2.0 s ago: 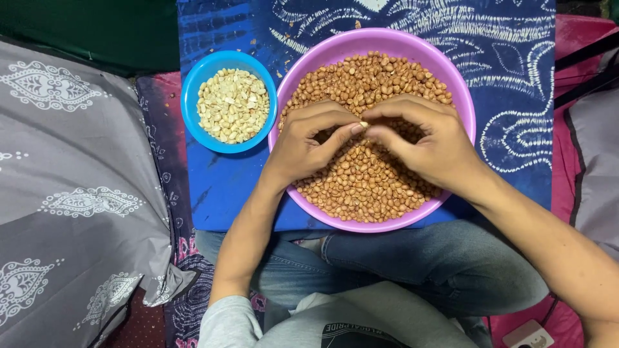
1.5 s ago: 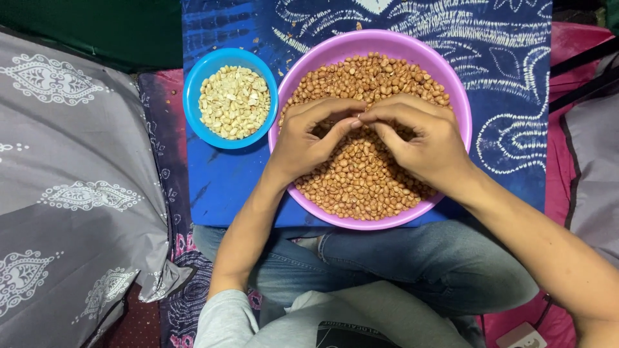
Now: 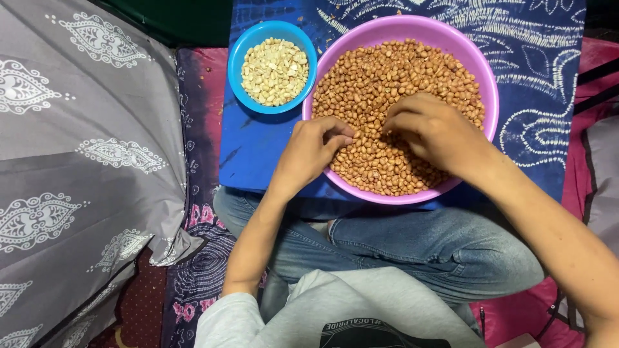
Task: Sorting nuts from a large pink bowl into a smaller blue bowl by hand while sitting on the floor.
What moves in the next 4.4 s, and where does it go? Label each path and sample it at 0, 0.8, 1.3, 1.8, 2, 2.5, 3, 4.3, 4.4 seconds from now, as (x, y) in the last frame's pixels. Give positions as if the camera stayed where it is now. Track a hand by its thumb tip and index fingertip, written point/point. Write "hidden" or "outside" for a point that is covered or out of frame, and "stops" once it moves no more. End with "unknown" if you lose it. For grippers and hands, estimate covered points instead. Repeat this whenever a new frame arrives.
partly skinned peanut: hidden hidden hidden hidden hidden hidden hidden (370, 91) (383, 88)
left hand: (349, 143)/(351, 138) (339, 125)/(356, 117) (335, 122)/(344, 114) (270, 75)/(287, 62) (270, 75)/(282, 60) (287, 108)/(290, 96) (292, 109)/(284, 85) (364, 100)/(365, 89) (373, 98)/(376, 83)
right hand: (409, 129)/(393, 129) (389, 128)/(374, 123) (362, 126)/(354, 122) (316, 82)/(306, 82) (320, 82)/(309, 82) (336, 111)/(323, 109) (317, 102)/(293, 76) (385, 93)/(384, 56) (394, 89)/(390, 73)

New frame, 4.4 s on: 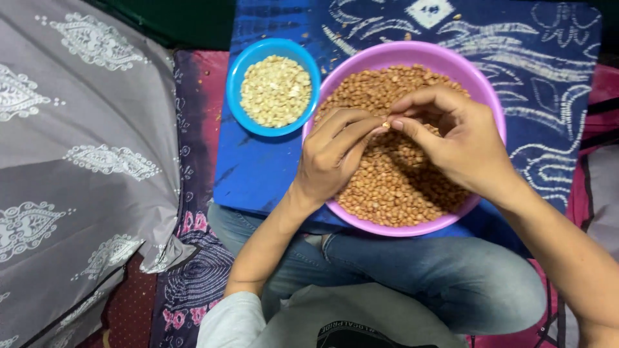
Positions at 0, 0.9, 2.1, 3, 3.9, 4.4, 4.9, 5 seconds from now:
partly skinned peanut: (386, 126) (431, 108) (413, 120) (419, 122) (420, 126) stops
left hand: (375, 135)/(379, 122) (423, 112)/(429, 105) (414, 123)/(410, 117) (411, 124)/(416, 122) (410, 128)/(417, 127) stops
right hand: (398, 127)/(395, 110) (432, 108)/(434, 106) (422, 116)/(420, 118) (423, 118)/(423, 122) (425, 122)/(425, 125) (423, 125)/(427, 126) stops

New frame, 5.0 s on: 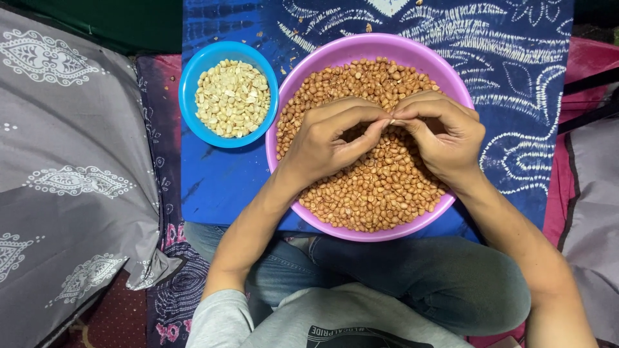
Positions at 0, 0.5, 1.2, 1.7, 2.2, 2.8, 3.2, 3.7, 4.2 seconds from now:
right hand: (396, 114)/(402, 118) (394, 114)/(401, 114) (392, 114)/(396, 117) (389, 119)/(392, 120) (390, 126)/(411, 108) (393, 118)/(415, 100) (394, 116)/(421, 88) (399, 114)/(423, 81) (398, 115)/(421, 82)

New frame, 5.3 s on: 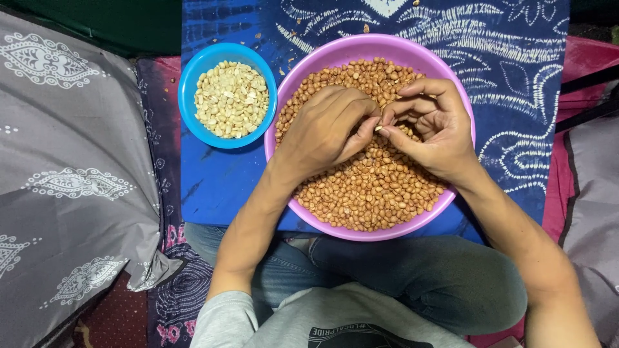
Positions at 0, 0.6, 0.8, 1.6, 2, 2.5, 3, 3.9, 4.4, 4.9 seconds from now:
left hand: (374, 121)/(373, 110) (369, 126)/(359, 131) (369, 130)/(367, 130) (363, 120)/(365, 110) (374, 114)/(379, 104) (373, 125)/(377, 112) (377, 132)/(379, 122) (370, 132)/(372, 126) stops
right hand: (387, 131)/(409, 88) (386, 126)/(384, 120) (382, 122)/(380, 118) (383, 127)/(387, 107) (388, 116)/(409, 93) (392, 121)/(415, 87) (386, 124)/(404, 94) (380, 135)/(383, 114) (374, 146)/(364, 133) (381, 134)/(394, 113)

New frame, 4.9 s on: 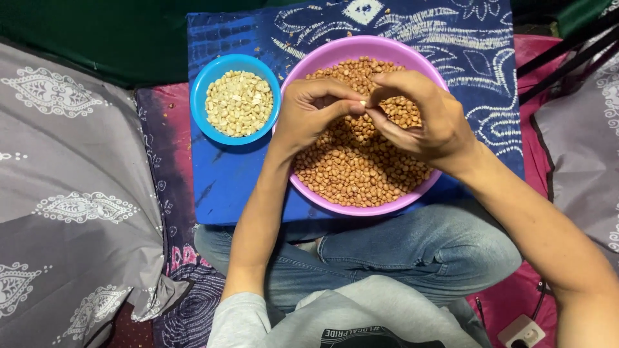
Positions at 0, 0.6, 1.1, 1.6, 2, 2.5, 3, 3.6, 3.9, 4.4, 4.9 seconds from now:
partly skinned peanut: (363, 103) (367, 106) (368, 111) (368, 115) (369, 117) (368, 111) (370, 105) (373, 101) stops
left hand: (361, 106)/(359, 99) (364, 108)/(366, 105) (361, 115)/(365, 107) (361, 119)/(365, 112) (361, 121)/(366, 115) (360, 117)/(363, 108) (365, 109)/(365, 100) (369, 103)/(370, 94) stops
right hand: (371, 104)/(380, 77) (375, 103)/(389, 70) (378, 113)/(392, 75) (375, 119)/(385, 81) (377, 120)/(384, 80) (377, 113)/(395, 67) (383, 103)/(406, 70) (386, 108)/(403, 80) (386, 105)/(413, 70) (384, 104)/(412, 65) (389, 101)/(414, 65)

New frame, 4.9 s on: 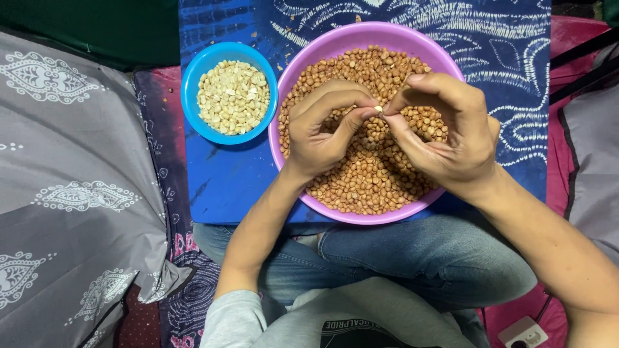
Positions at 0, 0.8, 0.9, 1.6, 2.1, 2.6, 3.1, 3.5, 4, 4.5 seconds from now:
right hand: (392, 108)/(422, 74) (390, 111)/(410, 83) (389, 114)/(408, 86) (391, 116)/(390, 104) (393, 111)/(392, 102) (391, 108)/(391, 95) (389, 107)/(392, 105) (392, 107)/(390, 98) (389, 109)/(388, 103) (385, 119)/(376, 102)

